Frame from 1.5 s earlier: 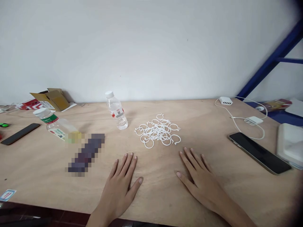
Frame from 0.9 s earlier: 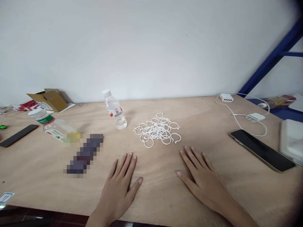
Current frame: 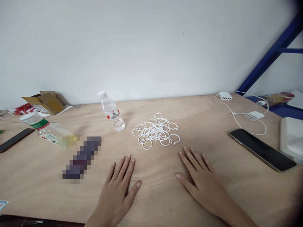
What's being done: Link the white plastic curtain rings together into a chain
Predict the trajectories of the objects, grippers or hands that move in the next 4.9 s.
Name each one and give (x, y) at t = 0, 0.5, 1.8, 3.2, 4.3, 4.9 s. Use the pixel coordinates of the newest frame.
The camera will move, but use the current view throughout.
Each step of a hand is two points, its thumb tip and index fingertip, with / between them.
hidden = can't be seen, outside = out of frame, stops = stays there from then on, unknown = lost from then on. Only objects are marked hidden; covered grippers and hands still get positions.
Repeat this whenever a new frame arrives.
white plastic curtain ring: (147, 144) (147, 144) (151, 166) (149, 163) (149, 166) (150, 167)
left hand: (137, 182)/(136, 159) (146, 162)/(145, 146) (151, 173)/(153, 157) (149, 169)/(149, 155) (151, 173)/(151, 154) (153, 171)/(158, 159)

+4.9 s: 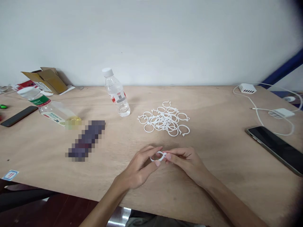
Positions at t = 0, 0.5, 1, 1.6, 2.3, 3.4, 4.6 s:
white plastic curtain ring: (184, 130) (184, 130) (185, 131) (171, 148) (160, 154) (169, 150) (162, 151)
left hand: (161, 161)/(166, 149) (160, 160)/(165, 159) (164, 165)/(168, 150) (173, 159)/(167, 136) (163, 149)/(165, 151) (173, 156)/(170, 156) (168, 152)/(159, 155)
right hand: (165, 154)/(161, 158) (165, 155)/(164, 162) (185, 138)/(182, 131) (175, 143)/(171, 144) (168, 151)/(166, 146) (178, 143)/(174, 149) (176, 139)/(173, 138)

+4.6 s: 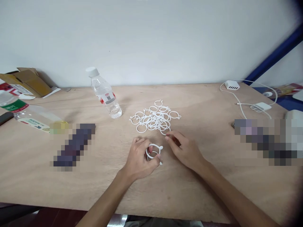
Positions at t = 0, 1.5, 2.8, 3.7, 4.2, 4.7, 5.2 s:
white plastic curtain ring: (165, 130) (153, 140) (153, 144) (158, 147) (160, 146) stops
left hand: (160, 152)/(151, 156) (157, 147)/(154, 135) (155, 144)/(158, 143) (158, 156)/(162, 145) (166, 147)/(169, 139) (162, 130)/(167, 126) (160, 123)/(162, 120)
right hand: (167, 138)/(165, 137) (158, 146)/(154, 151) (161, 139)/(158, 144) (167, 135)/(165, 135) (168, 133)/(165, 134) (173, 129)/(170, 130) (172, 130)/(170, 132)

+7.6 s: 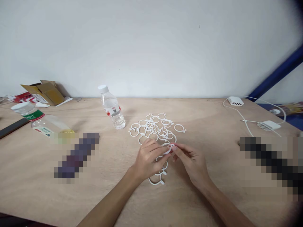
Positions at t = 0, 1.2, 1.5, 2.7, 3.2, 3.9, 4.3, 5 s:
white plastic curtain ring: (166, 149) (166, 158) (162, 162) stops
white plastic curtain ring: (171, 139) (172, 142) (171, 142) (166, 151) (165, 155) stops
white plastic curtain ring: (143, 140) (143, 140) (143, 140) (143, 140) (142, 138) (135, 141) (157, 149) (161, 154)
left hand: (171, 154)/(172, 150) (172, 164)/(173, 156) (169, 152)/(169, 148) (174, 158)/(173, 153) (151, 138)/(146, 142) (137, 144)/(137, 148) (158, 155)/(160, 144) (161, 160)/(165, 149)
right hand: (172, 146)/(170, 146) (173, 148)/(169, 146) (174, 146)/(171, 147) (172, 146)/(168, 144) (166, 157)/(162, 160) (167, 152)/(164, 154) (172, 146)/(168, 152) (169, 148)/(166, 154)

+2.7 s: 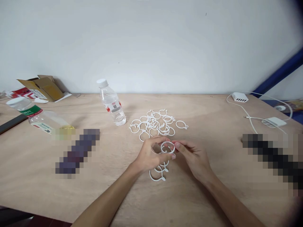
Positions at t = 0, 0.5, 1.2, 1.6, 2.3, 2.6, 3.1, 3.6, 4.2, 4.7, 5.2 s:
white plastic curtain ring: (144, 137) (143, 135) (136, 138) (158, 145) (163, 151) (162, 151) (162, 151) (160, 152) (157, 151) stops
white plastic curtain ring: hidden hidden (170, 131) (170, 131) (170, 131) (170, 131) (170, 131) (171, 132) (168, 132) (170, 131) (166, 137)
left hand: (176, 155)/(175, 150) (153, 135)/(147, 138) (138, 140)/(138, 145) (159, 152)/(162, 141) (163, 157)/(167, 146) (163, 156)/(167, 150) (163, 155)/(167, 150) (159, 156)/(166, 147) (166, 144)/(171, 144) (165, 131)/(168, 127) (176, 142)/(168, 127)
right hand: (174, 143)/(169, 141) (168, 153)/(164, 156) (169, 149)/(165, 151) (174, 143)/(170, 148) (171, 145)/(168, 151) (171, 146)/(170, 154) (169, 147)/(170, 156) (172, 137)/(170, 136) (176, 139)/(174, 140) (178, 135)/(176, 137) (175, 136)/(173, 142)

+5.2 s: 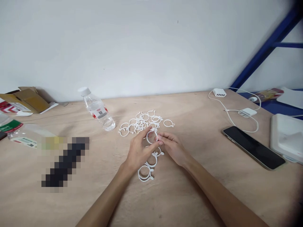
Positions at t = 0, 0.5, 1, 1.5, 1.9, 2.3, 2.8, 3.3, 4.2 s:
white plastic curtain ring: (152, 137) (152, 144) (152, 145) (149, 145) (147, 152) (144, 153) stops
white plastic curtain ring: (142, 134) (142, 134) (142, 134) (142, 134) (142, 134) (144, 136) (150, 143) (147, 141) (146, 149)
left hand: (160, 141)/(153, 127) (155, 148)/(159, 143) (155, 147)/(159, 145) (150, 148)/(150, 139) (146, 140)/(144, 137) (143, 140)/(144, 143) (150, 148)/(148, 149) (150, 143)/(153, 140) (134, 135)/(136, 134)
right hand: (158, 135)/(157, 141) (154, 139)/(152, 138) (153, 139)/(153, 142) (154, 138)/(152, 139) (156, 147)/(153, 149) (158, 136)/(156, 136) (155, 137)/(154, 138) (153, 138)/(151, 139) (154, 143)/(151, 142)

